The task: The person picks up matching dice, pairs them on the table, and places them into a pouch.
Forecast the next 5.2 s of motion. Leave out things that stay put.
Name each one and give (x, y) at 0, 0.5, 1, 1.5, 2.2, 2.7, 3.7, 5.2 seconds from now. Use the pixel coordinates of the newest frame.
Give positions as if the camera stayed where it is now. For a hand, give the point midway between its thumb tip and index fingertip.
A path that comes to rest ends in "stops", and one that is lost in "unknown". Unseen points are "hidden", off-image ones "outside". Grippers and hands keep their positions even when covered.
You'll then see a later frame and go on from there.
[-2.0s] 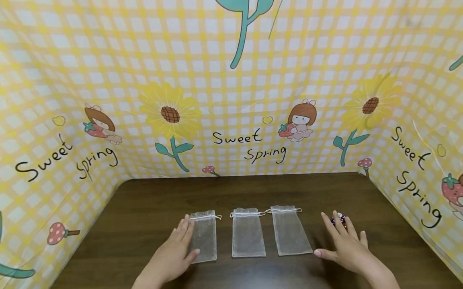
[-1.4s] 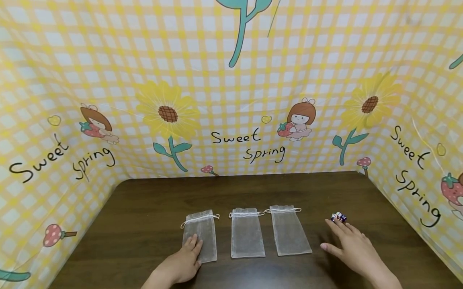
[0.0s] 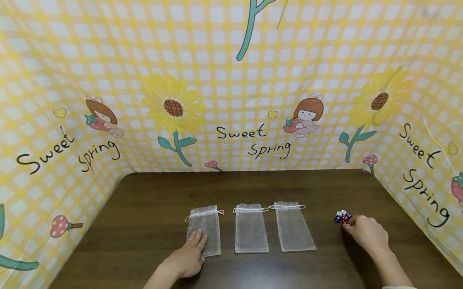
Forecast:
red die with white pips: (345, 222) (300, 246) (268, 277) stops
red die with white pips: (345, 218) (345, 218) (345, 218) (345, 218) (345, 218) (345, 218) (292, 253) (281, 276)
right hand: (334, 224) (290, 245) (261, 276) (280, 247) (337, 217) (336, 218) (283, 252) (287, 260)

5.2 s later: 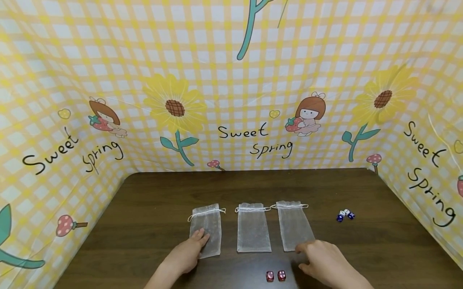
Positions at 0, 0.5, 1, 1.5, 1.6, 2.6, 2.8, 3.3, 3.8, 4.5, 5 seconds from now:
sheer white drawstring pouch: (206, 229) (205, 227) (213, 216) (236, 225) (241, 227) (262, 231) (264, 234) (262, 244) (259, 246) (255, 242) (255, 243)
left hand: (198, 243) (196, 237) (201, 230) (225, 237) (230, 237) (242, 247) (238, 239) (240, 230) (237, 235) (230, 234) (230, 233)
right hand: (289, 259) (289, 257) (287, 250) (264, 239) (260, 237) (267, 229) (271, 232) (267, 244) (267, 247) (273, 259) (272, 273)

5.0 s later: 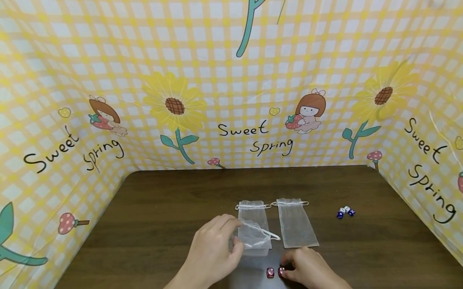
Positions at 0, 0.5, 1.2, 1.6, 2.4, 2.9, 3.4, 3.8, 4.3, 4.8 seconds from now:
sheer white drawstring pouch: (255, 240) (256, 242) (256, 252) (259, 243) (257, 247) (256, 253) (260, 256) (261, 260) (261, 257) (260, 256)
red die with white pips: (271, 272) (271, 272) (271, 272) (271, 272) (272, 272) (279, 254) (268, 241) (259, 244) hidden hidden
red die with white pips: (281, 271) (289, 243) (259, 244) (257, 246) (252, 250) (249, 252) (255, 253) (254, 248) (254, 251) (255, 255)
left hand: (230, 230) (231, 233) (239, 240) (239, 233) (237, 232) (238, 234) (241, 235) (245, 236) (243, 235) (242, 235)
right hand: (273, 270) (279, 242) (252, 242) (268, 221) (263, 274) (270, 254) (260, 239) (249, 243) (263, 232) (262, 255)

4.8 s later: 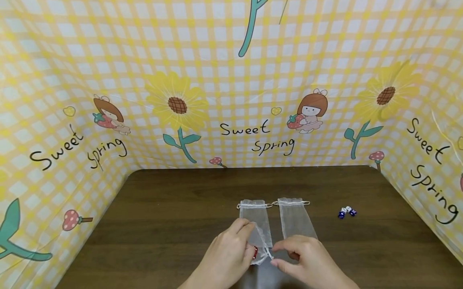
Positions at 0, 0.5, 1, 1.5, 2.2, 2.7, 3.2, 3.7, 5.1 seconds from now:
sheer white drawstring pouch: (260, 254) (260, 254) (260, 251) (262, 247) (263, 243) (265, 246) (265, 243) stops
red die with white pips: hidden hidden hidden (268, 260) (271, 254) (272, 264) (271, 259) (272, 254) (271, 251)
red die with white pips: (255, 252) (254, 254) (263, 264) (260, 258) (263, 253) (264, 263) (263, 256) (264, 250) (264, 249)
left hand: (243, 233) (242, 232) (236, 237) (232, 239) (228, 232) (227, 229) (226, 229) (224, 230) (217, 227)
right hand: (263, 253) (264, 253) (284, 240) (292, 235) (301, 231) (302, 231) (304, 230) (306, 230) (311, 229)

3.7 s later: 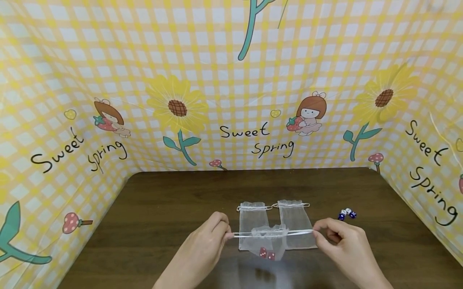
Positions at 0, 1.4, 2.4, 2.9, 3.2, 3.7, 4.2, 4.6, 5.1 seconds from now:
sheer white drawstring pouch: (265, 243) (264, 242) (263, 243) (263, 242) (263, 243) (262, 241) (258, 239) (253, 239) (249, 239)
red die with white pips: (271, 255) (271, 253) (266, 260) (265, 254) (266, 259) (267, 255) (264, 250) (259, 251) (256, 252)
red die with white pips: (263, 252) (264, 251) (259, 256) (257, 250) (259, 256) (259, 252) (258, 249) (253, 251) (250, 253)
left hand: (224, 231) (217, 229) (211, 227) (210, 227) (209, 225) (205, 226) (197, 227) (191, 227) (190, 226)
right hand: (306, 231) (310, 230) (315, 229) (316, 228) (317, 228) (318, 227) (316, 230) (312, 229) (308, 227)

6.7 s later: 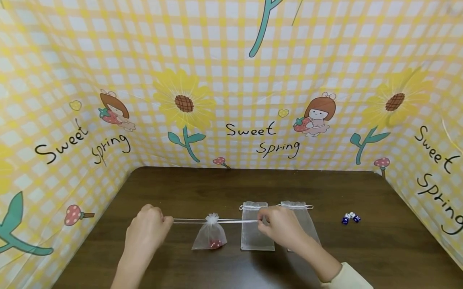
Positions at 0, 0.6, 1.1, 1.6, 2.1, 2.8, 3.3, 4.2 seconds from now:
sheer white drawstring pouch: (210, 234) (210, 225) stops
left hand: (155, 223) (159, 211) (173, 216) (185, 225) (187, 228) (214, 227) (244, 244) (244, 250)
right hand: (253, 221) (236, 209) (224, 220) (217, 231) (215, 232) (243, 201) (307, 199) (337, 219)

